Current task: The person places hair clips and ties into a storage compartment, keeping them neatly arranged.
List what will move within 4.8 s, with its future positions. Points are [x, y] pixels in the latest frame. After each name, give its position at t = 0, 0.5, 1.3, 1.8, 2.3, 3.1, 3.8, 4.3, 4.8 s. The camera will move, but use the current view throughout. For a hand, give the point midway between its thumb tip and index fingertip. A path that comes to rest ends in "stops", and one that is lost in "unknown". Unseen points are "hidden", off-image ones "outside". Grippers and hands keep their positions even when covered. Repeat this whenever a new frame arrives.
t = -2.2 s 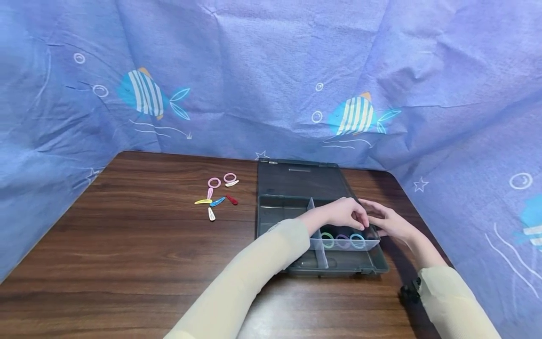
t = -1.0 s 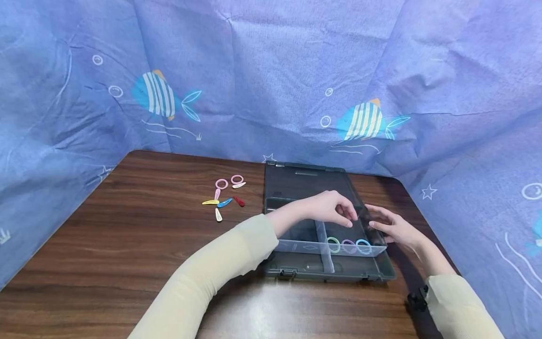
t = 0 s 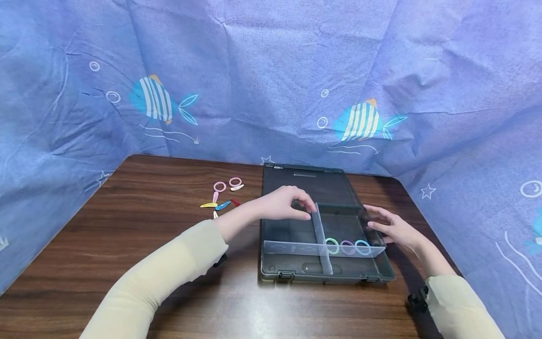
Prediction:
left hand: [313, 216] [280, 198] [242, 177] [226, 176] [219, 180] [218, 187] [215, 188] [217, 184] [222, 182]

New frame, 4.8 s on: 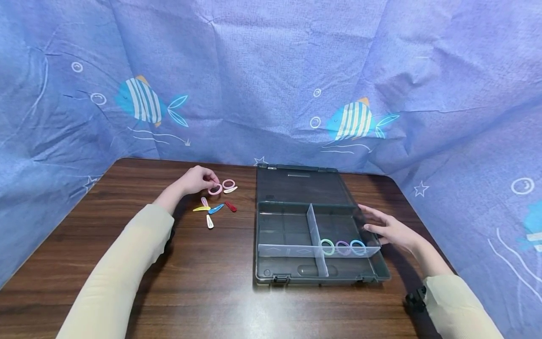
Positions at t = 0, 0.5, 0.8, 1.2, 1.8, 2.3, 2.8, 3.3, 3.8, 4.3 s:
pink hair tie: [215, 189] [221, 187] [226, 186] [239, 182] [259, 181] [282, 184] [303, 188] [324, 205] [332, 218] [325, 220]
left hand: [215, 185] [221, 182] [226, 181] [239, 177] [260, 176] [286, 178] [308, 183] [331, 201] [341, 215] [334, 219]

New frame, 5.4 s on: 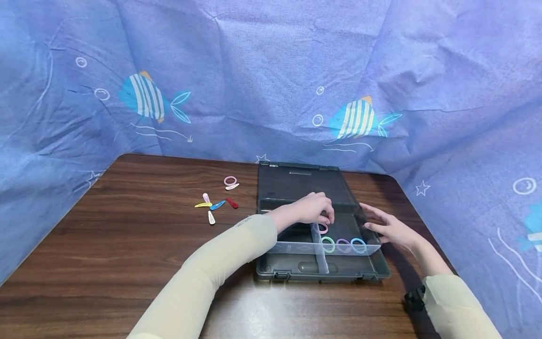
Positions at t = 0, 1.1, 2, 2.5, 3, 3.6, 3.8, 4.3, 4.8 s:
left hand: [332, 225] [315, 206] [264, 182] [241, 176] [229, 176] [226, 180] stops

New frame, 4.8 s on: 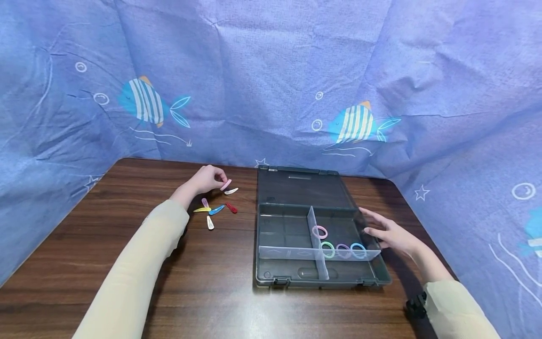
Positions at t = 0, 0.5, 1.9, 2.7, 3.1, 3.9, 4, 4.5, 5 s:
pink hair tie: [226, 185] [229, 184] [253, 177] [279, 174] [297, 174] [335, 203] [337, 209] [343, 225] [342, 233]
left hand: [224, 185] [229, 183] [255, 175] [283, 169] [301, 169] [339, 199] [342, 205] [349, 222] [348, 232]

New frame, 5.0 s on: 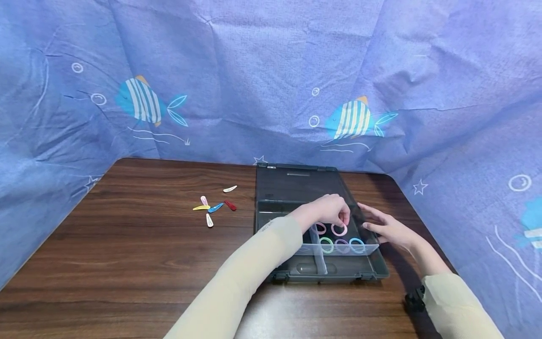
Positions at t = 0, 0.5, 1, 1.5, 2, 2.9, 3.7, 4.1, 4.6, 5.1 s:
left hand: [346, 227] [341, 227] [333, 218] [330, 218] [317, 221] [268, 215] [223, 215] [213, 216] [211, 221] [211, 225]

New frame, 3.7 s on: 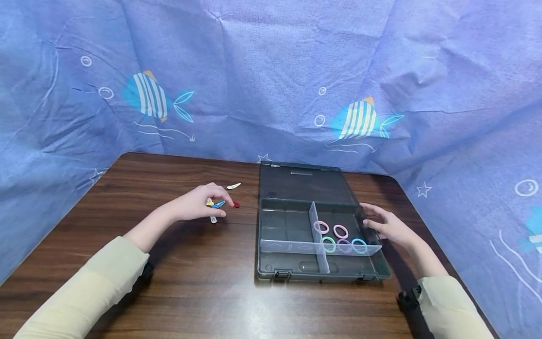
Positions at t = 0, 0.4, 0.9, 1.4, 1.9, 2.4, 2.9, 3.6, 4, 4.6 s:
white hair clip: [213, 218] [213, 218] [213, 218] [214, 219] [215, 219] [221, 213] [231, 207] [250, 201] [264, 197] [283, 200]
left hand: [228, 211] [217, 213] [215, 218] [215, 221] [214, 220] [219, 215] [231, 209] [251, 202] [265, 199] [283, 202]

